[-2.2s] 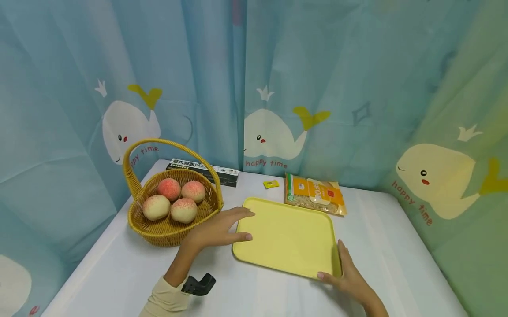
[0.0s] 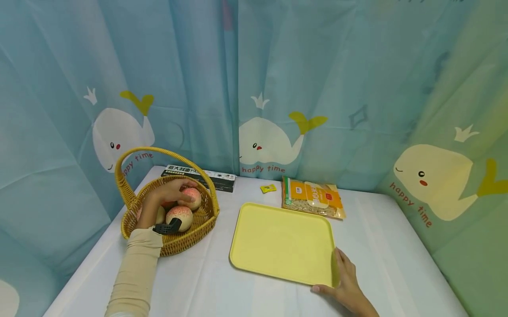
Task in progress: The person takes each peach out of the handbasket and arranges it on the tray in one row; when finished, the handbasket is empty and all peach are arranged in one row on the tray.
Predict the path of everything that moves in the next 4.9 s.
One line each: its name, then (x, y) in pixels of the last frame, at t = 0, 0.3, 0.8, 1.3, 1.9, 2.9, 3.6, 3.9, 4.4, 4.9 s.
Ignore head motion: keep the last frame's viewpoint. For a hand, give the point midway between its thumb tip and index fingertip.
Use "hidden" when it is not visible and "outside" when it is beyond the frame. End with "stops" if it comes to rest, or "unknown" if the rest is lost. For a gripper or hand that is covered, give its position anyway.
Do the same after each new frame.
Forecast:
pink and cream peach: (190, 198) (190, 198) (191, 198) (191, 199) (192, 199) (187, 191) (188, 196) (188, 199) (199, 213) (236, 231)
left hand: (205, 193) (204, 194) (204, 195) (205, 197) (204, 196) (200, 187) (201, 193) (199, 197) (211, 212) (249, 231)

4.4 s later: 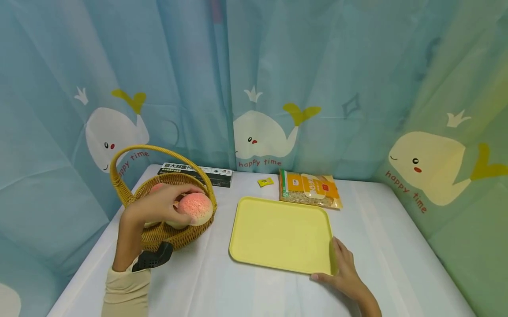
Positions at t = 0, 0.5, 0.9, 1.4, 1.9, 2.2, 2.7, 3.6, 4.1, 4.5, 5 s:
pink and cream peach: (195, 209) (233, 225) (255, 228) (272, 225) (290, 221) (302, 221) (312, 221) (316, 221) stops
left hand: (209, 208) (247, 225) (270, 228) (287, 224) (304, 220) (315, 221) (326, 219) (327, 220) stops

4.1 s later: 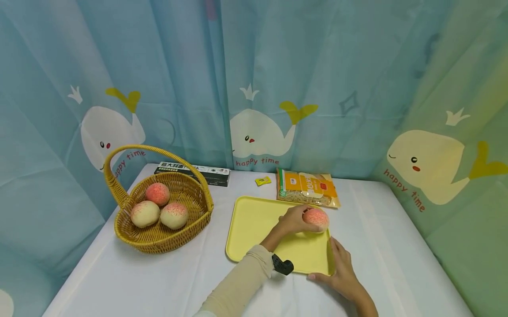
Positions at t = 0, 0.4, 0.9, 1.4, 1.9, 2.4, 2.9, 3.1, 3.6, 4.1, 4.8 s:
left hand: (328, 219) (329, 219) (328, 219) (323, 219) (317, 217) (308, 222) (298, 233) (289, 236) (253, 234) (209, 205) (175, 175)

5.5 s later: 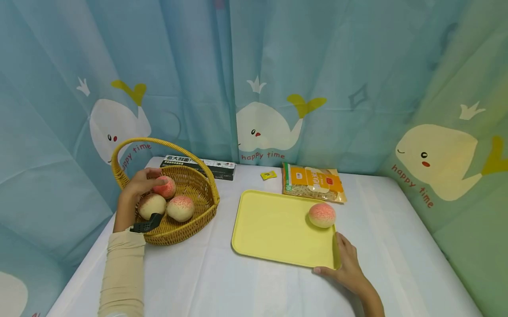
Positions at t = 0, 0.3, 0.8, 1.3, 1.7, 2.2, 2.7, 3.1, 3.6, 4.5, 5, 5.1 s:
reddish pink peach: (164, 188) (164, 187) (166, 188) (167, 188) (167, 188) (167, 189) (167, 187) (167, 186) (165, 182) (174, 183) (186, 199) (189, 205)
left hand: (173, 176) (172, 178) (176, 181) (177, 181) (179, 183) (180, 184) (180, 183) (180, 181) (177, 176) (185, 179) (200, 197) (204, 202)

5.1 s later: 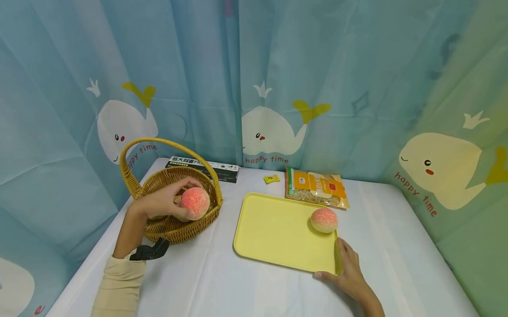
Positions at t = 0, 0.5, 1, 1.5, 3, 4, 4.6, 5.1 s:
reddish pink peach: (194, 203) (215, 225) (244, 238) (267, 232) (299, 218) stops
left hand: (208, 202) (229, 225) (258, 238) (280, 232) (311, 214) (312, 215) (311, 214) (305, 212)

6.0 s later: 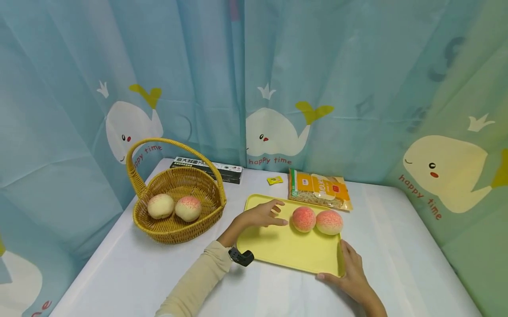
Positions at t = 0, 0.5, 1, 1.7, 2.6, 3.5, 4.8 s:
left hand: (295, 213) (291, 215) (271, 224) (224, 205) (206, 198) (206, 206) (208, 199)

